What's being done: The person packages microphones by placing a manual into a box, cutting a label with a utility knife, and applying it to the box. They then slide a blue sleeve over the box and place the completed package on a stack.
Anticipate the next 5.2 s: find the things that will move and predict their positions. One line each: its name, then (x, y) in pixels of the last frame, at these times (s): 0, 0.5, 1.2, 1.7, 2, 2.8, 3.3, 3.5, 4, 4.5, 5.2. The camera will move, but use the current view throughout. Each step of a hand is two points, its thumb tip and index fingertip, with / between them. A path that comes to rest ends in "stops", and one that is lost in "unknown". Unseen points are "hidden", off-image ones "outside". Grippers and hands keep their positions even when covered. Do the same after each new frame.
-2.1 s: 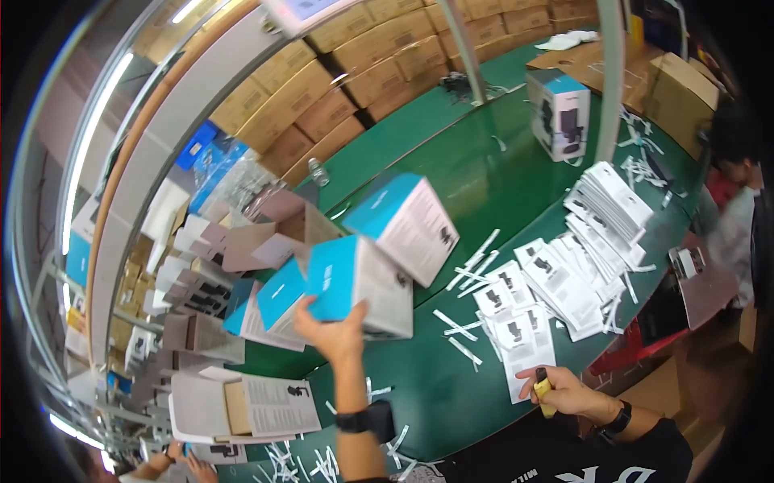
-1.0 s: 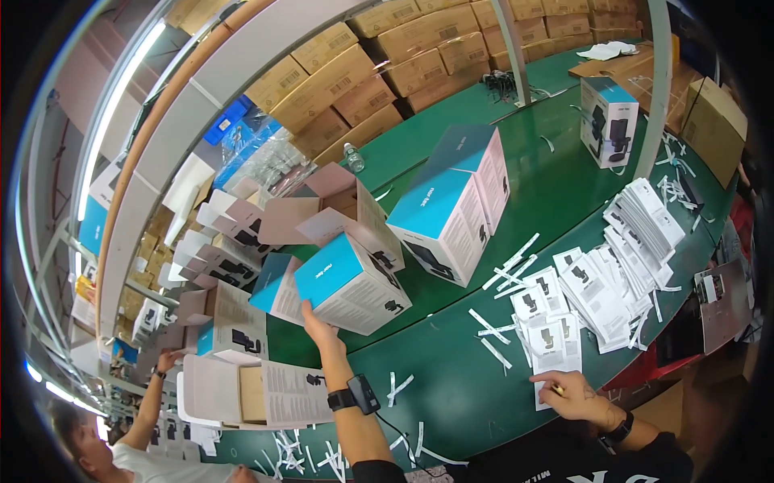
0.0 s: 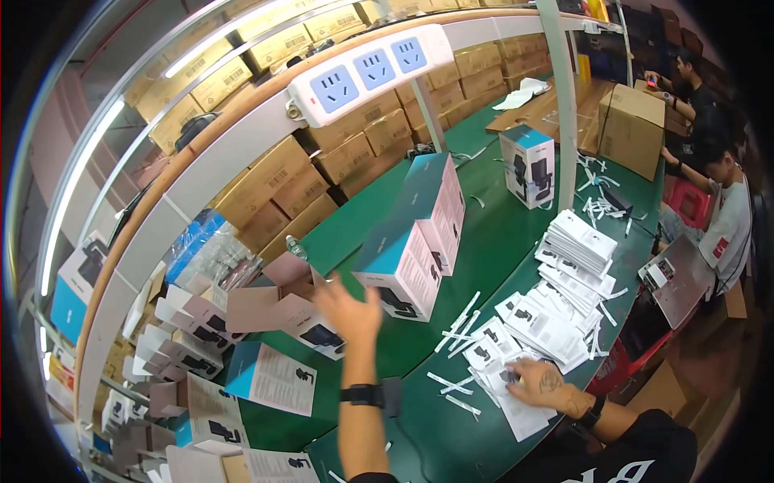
yellow utility knife: (513, 378) (530, 366) (465, 471) outside (426, 476) (479, 401) (484, 383) (474, 382) (466, 390) (488, 414) (476, 403)
teal and white microphone box: (302, 312) (343, 364) outside (395, 471) (410, 462) (435, 431) (433, 431) (431, 430) (433, 428) (431, 432) (425, 439)
white folded manual: hidden (518, 386) (412, 456) outside (398, 468) hidden hidden hidden hidden hidden hidden
left hand: (369, 290)/(336, 276) (300, 359)/(299, 364) outside outside outside (480, 458)/(445, 428) (475, 453)/(444, 428) stops
right hand: (506, 399)/(501, 377) (516, 383)/(525, 363) (439, 460)/(433, 458) (427, 482)/outside (436, 469)/(396, 460) (480, 416)/(461, 374) (492, 391)/(472, 377) (485, 387)/(456, 370) (476, 394)/(450, 383) (496, 424)/(464, 409) (481, 412)/(472, 401)

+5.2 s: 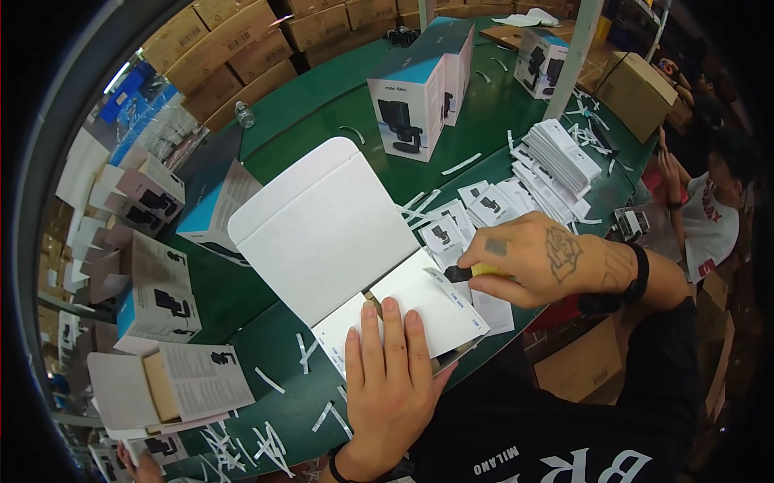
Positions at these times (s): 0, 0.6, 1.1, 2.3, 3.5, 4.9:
yellow utility knife: (474, 272) (537, 281) (500, 245) (329, 342) (318, 376) (583, 322)
teal and white microphone box: (399, 318) (392, 325) (373, 347) (362, 346) (358, 346) (452, 340)
white tape backing strip: (455, 295) (485, 337) hidden hidden hidden hidden
right hand: (478, 288)/(469, 267) (516, 331)/(503, 307) (505, 271)/(483, 226) (359, 360)/(322, 335) (337, 389)/(303, 374) (547, 362)/(528, 296)

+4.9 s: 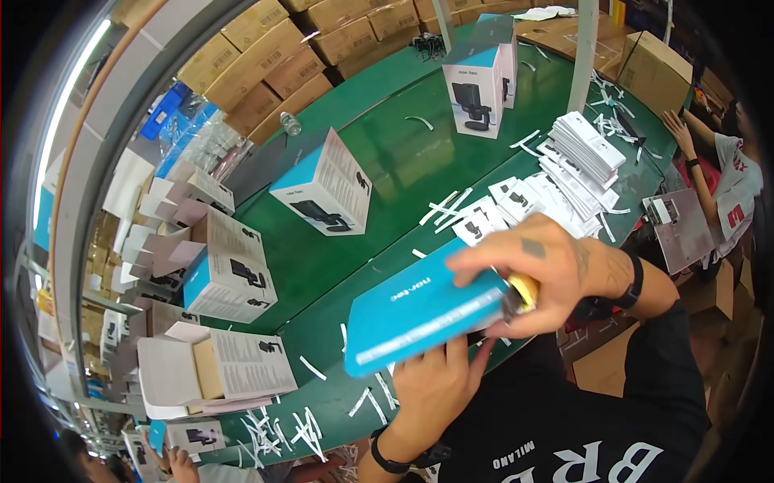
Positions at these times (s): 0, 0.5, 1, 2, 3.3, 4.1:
yellow utility knife: (520, 291) (514, 329) (530, 294) (539, 284) (566, 277) (570, 144)
teal and white microphone box: (423, 308) (428, 314) (431, 310) (431, 308) (431, 304) (446, 290)
white tape backing strip: (429, 327) (431, 359) (452, 341) (458, 334) (459, 330) (566, 135)
left hand: (488, 350)/(457, 315) (437, 370)/(450, 331) (447, 357)/(450, 318) (450, 349)/(451, 310) (453, 345)/(449, 305) (482, 321)/(472, 286)
right hand: (491, 325)/(461, 268) (521, 331)/(488, 306) (547, 306)/(532, 282) (555, 301)/(542, 272) (547, 299)/(534, 280) (556, 149)/(557, 124)

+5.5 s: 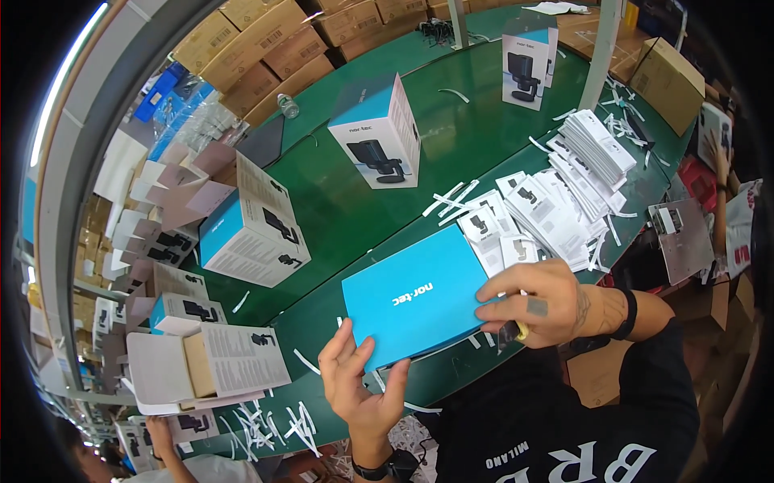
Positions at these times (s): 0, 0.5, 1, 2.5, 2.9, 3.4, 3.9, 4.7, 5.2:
yellow utility knife: (516, 331) (512, 332) (510, 313) (523, 278) (489, 306) (529, 231) (530, 227) (457, 481) (378, 451)
teal and white microphone box: (417, 297) (418, 288) (424, 284) (390, 43) stops
teal and white microphone box: (254, 244) (254, 244) (254, 244) (286, 203) (357, 109) (387, 97) stops
teal and white microphone box: (242, 193) (242, 193) (242, 193) (242, 193) (242, 193) (267, 156) (354, 214) (278, 359) (278, 359)
white folded manual: hidden hidden hidden hidden hidden (519, 249) (541, 243) (330, 415) (316, 394)
left hand: (401, 360)/(365, 340) (448, 355)/(432, 318) (428, 340)/(423, 264) (271, 240)/(270, 238) (395, 159)/(377, 142) (245, 164)/(243, 156) (323, 298)/(326, 289) (356, 422)/(273, 403) (350, 371)/(249, 297)
right hand: (488, 327)/(487, 314) (491, 326)/(488, 312) (481, 319)/(485, 305) (504, 286)/(504, 281) (468, 310)/(471, 302) (521, 249)/(531, 220) (528, 242)/(534, 227) (416, 442)/(435, 453) (351, 437)/(203, 350)

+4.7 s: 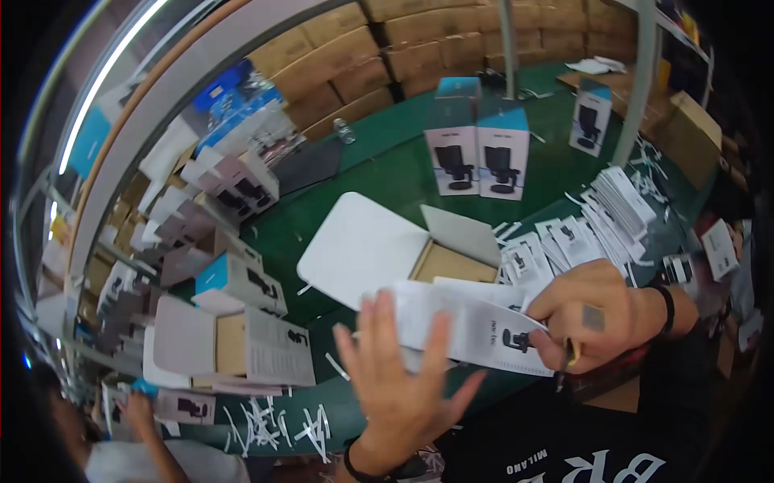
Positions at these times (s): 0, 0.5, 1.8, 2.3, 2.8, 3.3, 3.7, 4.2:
yellow utility knife: (570, 354) (558, 279) (501, 257) (478, 260) (444, 261) (451, 254) (448, 249) (467, 244)
teal and white microphone box: (450, 268) (450, 268) (449, 293) (423, 277) (402, 298) (408, 292) (408, 289) (409, 286)
white folded manual: (472, 328) (493, 285) hidden hidden hidden hidden hidden hidden
left hand: (462, 362)/(438, 312) (478, 305)/(440, 228) (432, 344)/(408, 296) (445, 317)/(437, 275) (412, 335)/(412, 297) (421, 339)/(422, 289) (426, 336)/(426, 288) (424, 337)/(425, 284)
right hand: (540, 332)/(558, 328) (520, 307)/(504, 206) (487, 280)/(481, 249) (473, 281)/(458, 247) (453, 270)/(437, 248) (462, 262)/(443, 239) (460, 252)/(440, 233) (452, 257)/(454, 240)

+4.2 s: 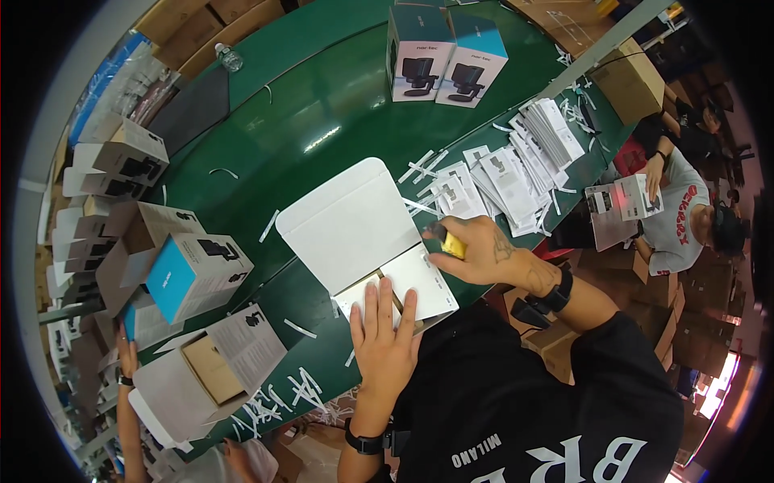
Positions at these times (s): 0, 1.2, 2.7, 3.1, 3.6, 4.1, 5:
yellow utility knife: (450, 243) (361, 330) (477, 294) (486, 303) (473, 298) (493, 323) (488, 267)
teal and white microphone box: (394, 292) (375, 316) (396, 299) (402, 295) (402, 305) (402, 292) (398, 283)
white tape backing strip: hidden hidden (414, 325) (425, 315) (428, 318) (432, 323) (420, 309)
left hand: (417, 332)/(413, 292) (409, 363)/(407, 347) (410, 331)/(414, 301) (419, 327)/(415, 296) (428, 327)/(424, 297) (417, 320)/(421, 302) (416, 316)/(412, 294)
right hand: (436, 258)/(433, 236) (374, 336)/(356, 319) (479, 303)/(469, 266) (479, 313)/(483, 289) (464, 306)/(472, 282) (466, 323)/(480, 315) (461, 292)/(471, 260)

